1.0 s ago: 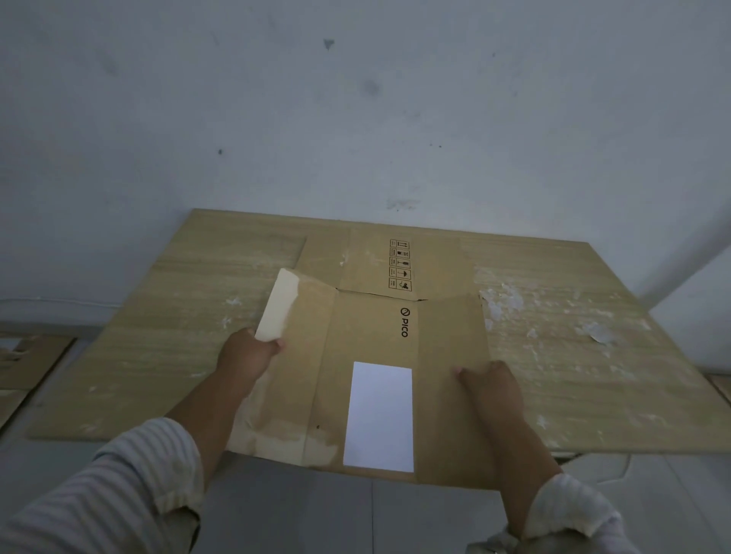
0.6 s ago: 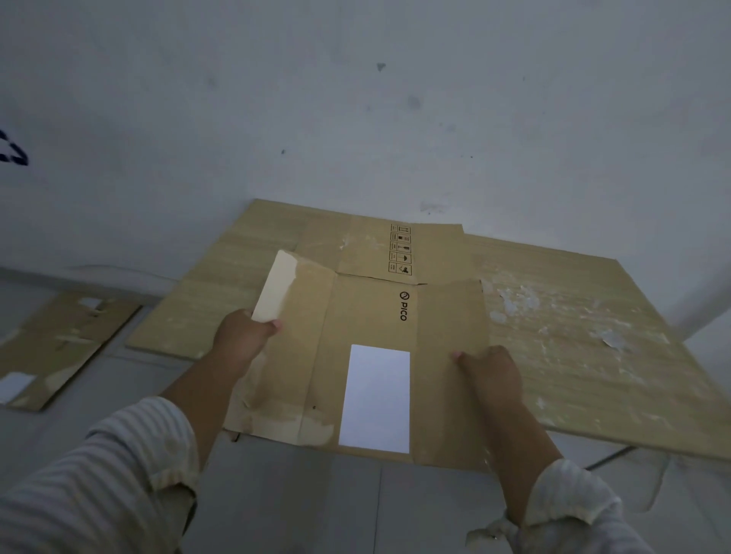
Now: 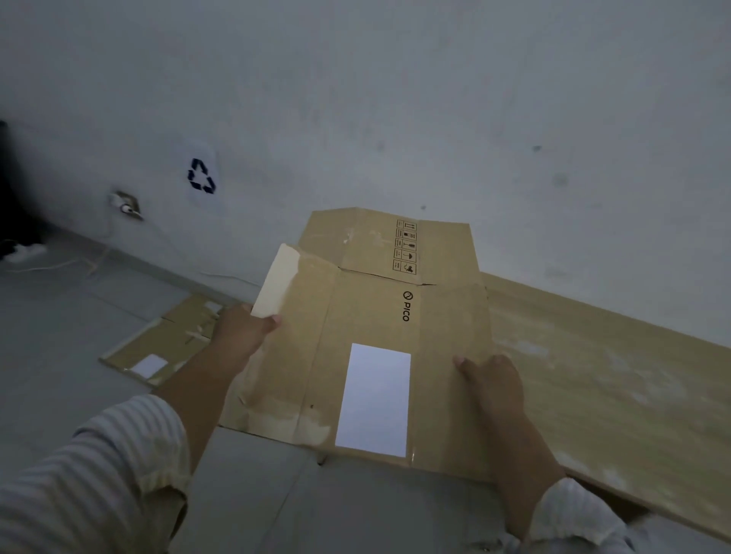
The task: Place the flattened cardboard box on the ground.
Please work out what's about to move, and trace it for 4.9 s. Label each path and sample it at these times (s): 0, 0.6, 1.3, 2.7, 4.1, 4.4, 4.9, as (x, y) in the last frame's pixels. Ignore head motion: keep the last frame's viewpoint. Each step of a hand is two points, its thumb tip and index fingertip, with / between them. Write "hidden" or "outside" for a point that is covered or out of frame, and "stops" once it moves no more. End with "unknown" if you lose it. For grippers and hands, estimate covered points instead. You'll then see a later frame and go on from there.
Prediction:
flattened PICO cardboard box: (372, 320) (188, 263) (144, 232) (170, 303) (172, 338) stops
left hand: (279, 314)/(266, 316) (93, 255)/(86, 262) (78, 224)/(73, 232) (131, 302)/(131, 304) (134, 339)/(132, 338) (126, 345)/(123, 345) (127, 343)/(125, 341)
right hand: (458, 353)/(475, 365) (263, 289)/(288, 297) (191, 248)/(213, 258) (182, 326)/(191, 333) (183, 362)/(197, 363) (186, 363)/(198, 359) (175, 367)/(195, 361)

